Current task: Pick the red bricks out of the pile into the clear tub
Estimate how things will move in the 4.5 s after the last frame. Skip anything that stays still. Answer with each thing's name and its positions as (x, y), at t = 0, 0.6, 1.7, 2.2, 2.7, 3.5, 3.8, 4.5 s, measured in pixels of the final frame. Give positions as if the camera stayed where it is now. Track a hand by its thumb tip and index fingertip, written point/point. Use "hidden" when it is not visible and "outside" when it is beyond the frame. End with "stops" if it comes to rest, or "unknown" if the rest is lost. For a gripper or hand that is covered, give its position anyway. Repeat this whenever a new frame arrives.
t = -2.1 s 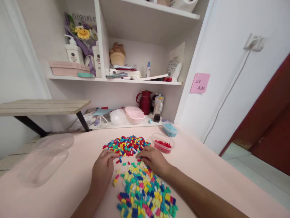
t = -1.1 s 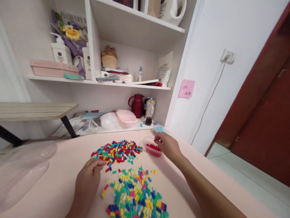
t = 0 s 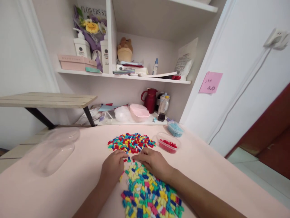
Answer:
small red brick: hidden hidden hidden (130, 156) (131, 156) (136, 158) (135, 160) hidden
left hand: (121, 159)/(129, 158) (124, 158)/(132, 153) (118, 155)/(125, 154) (120, 159)/(130, 157) (121, 160)/(132, 156) (123, 160)/(132, 157) (121, 159)/(131, 157) (110, 153)/(115, 151)
right hand: (141, 161)/(133, 160) (141, 162)/(135, 162) (145, 159)/(142, 163) (166, 134)/(163, 135) (161, 140)/(153, 138) (145, 158)/(139, 159) (145, 161)/(136, 162) (159, 140)/(151, 138)

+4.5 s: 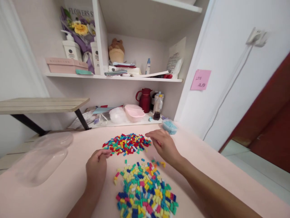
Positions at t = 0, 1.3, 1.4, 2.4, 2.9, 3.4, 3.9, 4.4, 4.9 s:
left hand: (104, 156)/(110, 153) (107, 154)/(112, 153) (107, 154)/(112, 153) (113, 155)/(120, 152) (115, 163)/(127, 152) (116, 161)/(127, 154) (117, 165)/(130, 157) (117, 160)/(127, 158) (115, 157)/(123, 154)
right hand: (153, 139)/(145, 137) (167, 156)/(168, 161) (167, 155)/(170, 162) (155, 144)/(147, 139) (143, 155)/(137, 155) (143, 156)/(138, 155) (137, 161)/(131, 155) (141, 157)/(135, 156) (169, 137)/(163, 135)

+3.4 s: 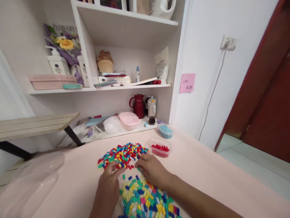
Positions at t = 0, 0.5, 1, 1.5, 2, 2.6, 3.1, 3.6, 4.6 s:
left hand: (113, 179)/(125, 169) (114, 183)/(128, 171) (115, 178)/(125, 173) (112, 174)/(120, 170) (109, 175)/(118, 169) (115, 182)/(127, 168) (115, 182)/(127, 169) (115, 180)/(127, 171) (111, 175)/(118, 168)
right hand: (141, 168)/(136, 168) (136, 175)/(129, 169) (139, 171)/(133, 171) (165, 144)/(159, 142) (147, 166)/(140, 165) (136, 191)/(128, 176) (138, 175)/(132, 171) (136, 184)/(128, 172) (158, 151)/(153, 147)

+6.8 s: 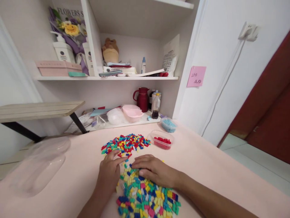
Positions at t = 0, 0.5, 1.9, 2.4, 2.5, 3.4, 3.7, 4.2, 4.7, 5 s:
small red brick: (130, 155) (135, 159) hidden hidden hidden hidden hidden hidden hidden hidden
left hand: (115, 165)/(127, 158) (117, 168)/(128, 155) (116, 162)/(124, 159) (115, 161)/(123, 159) (115, 160)/(123, 159) (113, 160)/(122, 160) (114, 161)/(122, 160) (111, 160)/(119, 159) (110, 159)/(117, 158) (111, 159)/(118, 154)
right hand: (139, 174)/(130, 169) (142, 160)/(133, 155) (144, 160)/(141, 161) (149, 151)/(146, 153) (155, 143)/(152, 144) (142, 160)/(135, 156) (145, 159)/(141, 159) (148, 153)/(146, 155) (167, 135)/(162, 131) (150, 153)/(142, 148)

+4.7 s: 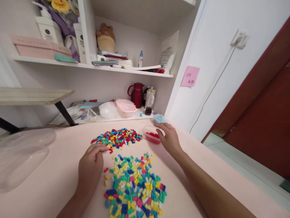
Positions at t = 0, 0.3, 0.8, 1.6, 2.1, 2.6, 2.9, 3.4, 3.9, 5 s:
small red brick: (111, 152) (111, 152) (111, 152) (111, 152) (124, 155) hidden hidden hidden hidden hidden
small red brick: hidden hidden hidden hidden (122, 151) (124, 148) (129, 149) (130, 150) (126, 150) (124, 151)
left hand: (100, 153)/(107, 152) (101, 153)/(109, 148) (102, 157)/(110, 152) (112, 160)/(125, 148) (109, 161)/(122, 160) (110, 161)/(122, 152) (111, 161)/(123, 156) (111, 159)/(121, 158) (111, 158)/(120, 157) (109, 156)/(118, 156)
right hand: (159, 130)/(154, 126) (141, 147)/(134, 142) (136, 152)/(131, 148) (135, 153)/(130, 149) (133, 159)/(124, 159) (132, 156)/(123, 153) (134, 153)/(127, 153) (137, 154)/(129, 157) (135, 152)/(128, 153) (132, 160)/(124, 152)

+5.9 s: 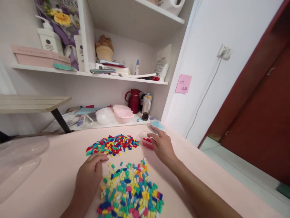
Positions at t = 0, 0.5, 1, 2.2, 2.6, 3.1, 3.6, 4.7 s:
pile of green, yellow, blue and pink bricks: (130, 192) (130, 192) (126, 204) (125, 186) stops
left hand: (99, 162)/(107, 161) (97, 162)/(105, 160) (92, 163)/(100, 158) (100, 159)/(108, 153) (106, 163)/(116, 158) (100, 166)/(111, 165) (102, 162)/(109, 163) (102, 161)/(108, 161)
right hand: (153, 139)/(147, 134) (129, 207)/(114, 177) outside (130, 164)/(124, 160) (131, 163)/(123, 159) (121, 154)/(113, 154) (127, 155)/(122, 155) (125, 148)/(120, 151)

